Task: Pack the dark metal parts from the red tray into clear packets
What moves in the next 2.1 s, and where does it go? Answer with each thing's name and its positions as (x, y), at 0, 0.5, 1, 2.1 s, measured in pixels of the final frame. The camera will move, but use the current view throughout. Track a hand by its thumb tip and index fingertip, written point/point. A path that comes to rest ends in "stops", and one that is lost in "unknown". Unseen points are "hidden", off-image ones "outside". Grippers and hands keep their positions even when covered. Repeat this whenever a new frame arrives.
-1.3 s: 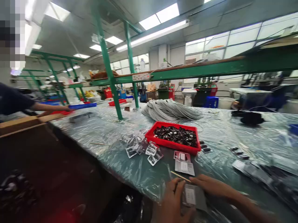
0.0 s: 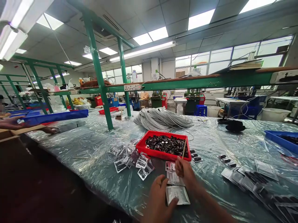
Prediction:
thin wooden stick: (184, 151) (188, 152) (199, 185) (207, 173)
small clear packet with label: (175, 178) (175, 178) (175, 178) (164, 171)
left hand: (174, 201)/(169, 180) (172, 194)/(167, 182) (166, 177)/(165, 180) (157, 175)/(160, 172)
right hand: (177, 156)/(181, 168) (179, 159)/(180, 170) (211, 188)/(209, 187) (172, 169)/(171, 166)

